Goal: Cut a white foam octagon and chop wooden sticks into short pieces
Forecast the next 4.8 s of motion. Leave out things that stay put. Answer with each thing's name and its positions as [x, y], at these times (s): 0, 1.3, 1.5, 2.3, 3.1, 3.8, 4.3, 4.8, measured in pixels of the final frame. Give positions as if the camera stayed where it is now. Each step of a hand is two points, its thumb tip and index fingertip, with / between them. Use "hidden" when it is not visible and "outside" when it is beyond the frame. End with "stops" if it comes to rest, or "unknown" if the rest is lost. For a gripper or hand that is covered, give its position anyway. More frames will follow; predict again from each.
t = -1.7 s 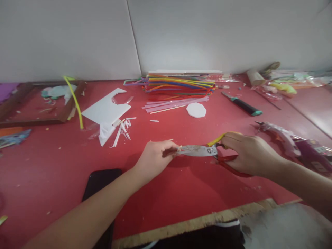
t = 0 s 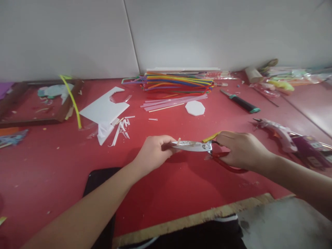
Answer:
scissors with red and yellow handles: [206, 147] [224, 162] [224, 162] [208, 145] [223, 109] [199, 127] [196, 134] [196, 135]
wooden stick piece: [177, 143] [183, 161] [183, 161] [177, 142] [175, 129] [174, 116] [173, 125] [175, 126]
left hand: [176, 149]/[177, 151] [191, 172]/[187, 171] [191, 173]/[186, 171] [177, 149]/[176, 151] [161, 130]/[165, 128] [170, 124]/[170, 120] [171, 132]/[170, 130] [173, 132]/[174, 131]
right hand: [208, 153]/[215, 145] [221, 176]/[242, 170] [220, 176]/[243, 170] [213, 148]/[221, 147] [211, 121]/[222, 125] [197, 134]/[208, 134] [196, 142]/[200, 137] [195, 142]/[204, 140]

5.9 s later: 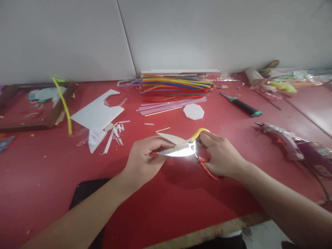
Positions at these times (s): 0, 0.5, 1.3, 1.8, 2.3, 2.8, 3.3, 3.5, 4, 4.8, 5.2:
right hand: [196, 155]/[200, 150] [198, 159]/[204, 154] [197, 158]/[199, 152] [198, 157]/[201, 152] [202, 162]/[201, 158] [197, 158]/[200, 153] [197, 159]/[202, 153] [200, 160]/[203, 156] [197, 157]/[199, 151] [198, 159]/[201, 152] [196, 163]/[200, 156]

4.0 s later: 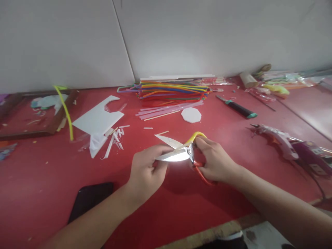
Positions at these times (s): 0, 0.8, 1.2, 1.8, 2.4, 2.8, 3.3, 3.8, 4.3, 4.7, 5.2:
left hand: [165, 155]/[174, 157] [165, 155]/[173, 158] [165, 154]/[174, 158] [167, 153]/[173, 166] [168, 156]/[174, 166] [170, 156]/[168, 173] [165, 155]/[172, 164] [167, 158]/[173, 169] [166, 155]/[170, 167] [167, 153]/[172, 166] [166, 154]/[173, 153]
right hand: [195, 159]/[197, 153] [196, 162]/[198, 154] [195, 165]/[198, 158] [194, 161]/[197, 154] [196, 161]/[197, 154] [196, 166]/[200, 159] [194, 162]/[196, 155] [187, 162]/[191, 151] [189, 160]/[195, 152] [193, 162]/[196, 155] [186, 160]/[195, 153]

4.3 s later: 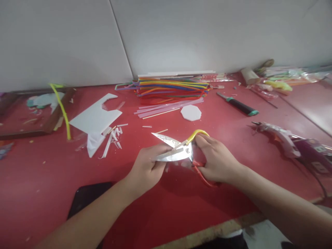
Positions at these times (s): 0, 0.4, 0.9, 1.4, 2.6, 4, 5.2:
scissors with red and yellow handles: [188, 151] [189, 150] [189, 150] [190, 150] [192, 132] stops
wooden stick piece: [176, 147] [176, 146] [175, 147] [175, 148] [173, 142] [179, 154] [180, 161]
left hand: [165, 154]/[169, 167] [166, 152]/[170, 165] [165, 154]/[172, 153] [165, 154]/[174, 153] [166, 148]/[168, 149] [171, 160]/[174, 165] [176, 160]/[175, 168]
right hand: [188, 159]/[194, 151] [193, 161]/[196, 154] [185, 160]/[195, 152] [186, 158]/[196, 154] [202, 138]/[200, 134] [187, 157]/[184, 160] [185, 159]/[185, 168]

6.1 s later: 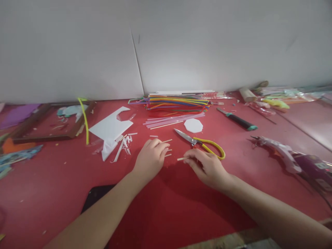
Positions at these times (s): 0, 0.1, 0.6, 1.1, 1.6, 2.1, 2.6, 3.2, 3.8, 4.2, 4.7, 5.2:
scissors with red and yellow handles: [197, 143] [197, 143] [197, 143] [197, 143] [197, 143] [197, 143] [197, 143] [200, 145] [201, 144] [206, 148] stops
short wooden stick end: [182, 159] [183, 155] [180, 157] [140, 136] [139, 136] [138, 135] stops
long wooden stick: [167, 124] [167, 124] [167, 124] [167, 124] [167, 124] [167, 124] [167, 124] [167, 124] [167, 126] [178, 154] [181, 171] [160, 150]
left hand: [166, 148]/[169, 146] [164, 145]/[169, 144] [175, 156]/[177, 157] [136, 136]/[139, 136] [143, 141]/[146, 143] [141, 136]/[146, 128] [166, 150]/[169, 146] [160, 131]/[163, 130] [155, 130]/[160, 130] [171, 160]/[171, 169] [187, 174]/[184, 183] [168, 155]/[173, 157]
right hand: [188, 159]/[186, 161] [189, 155]/[186, 157] [186, 160]/[185, 160] [186, 159]/[185, 160] [187, 157]/[186, 159] [189, 158]/[187, 160] [189, 157]/[186, 154] [203, 153]/[199, 142] [202, 142]/[200, 139] [199, 150]/[197, 137] [188, 161]/[187, 156] [179, 163]/[175, 163]

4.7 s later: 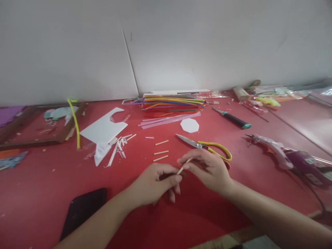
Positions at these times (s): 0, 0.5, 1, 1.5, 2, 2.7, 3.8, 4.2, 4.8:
scissors with red and yellow handles: [203, 147] [203, 147] [203, 147] [203, 147] [203, 147] [203, 147] [202, 147] [214, 156] [226, 179]
wooden stick piece: [161, 158] [161, 160] [161, 161] [166, 163] [171, 166] [171, 164] [172, 165] [172, 165] [175, 189]
long wooden stick: [177, 174] [155, 154] [132, 142] [164, 154] [167, 153] [172, 156] [177, 166] [175, 153] [174, 167]
left hand: [184, 177]/[182, 186] [164, 158]/[170, 160] [138, 144]/[145, 145] [168, 160]/[171, 161] [168, 161]/[175, 155] [170, 166]/[172, 166] [172, 168]/[174, 170] [172, 166]/[175, 168] [183, 189]/[180, 187]
right hand: [184, 164]/[184, 158] [176, 165]/[171, 165] [172, 170]/[162, 167] [183, 172]/[174, 172] [175, 167]/[170, 167] [172, 167]/[170, 169] [220, 159]/[213, 152] [218, 164]/[224, 162] [225, 194]/[242, 184]

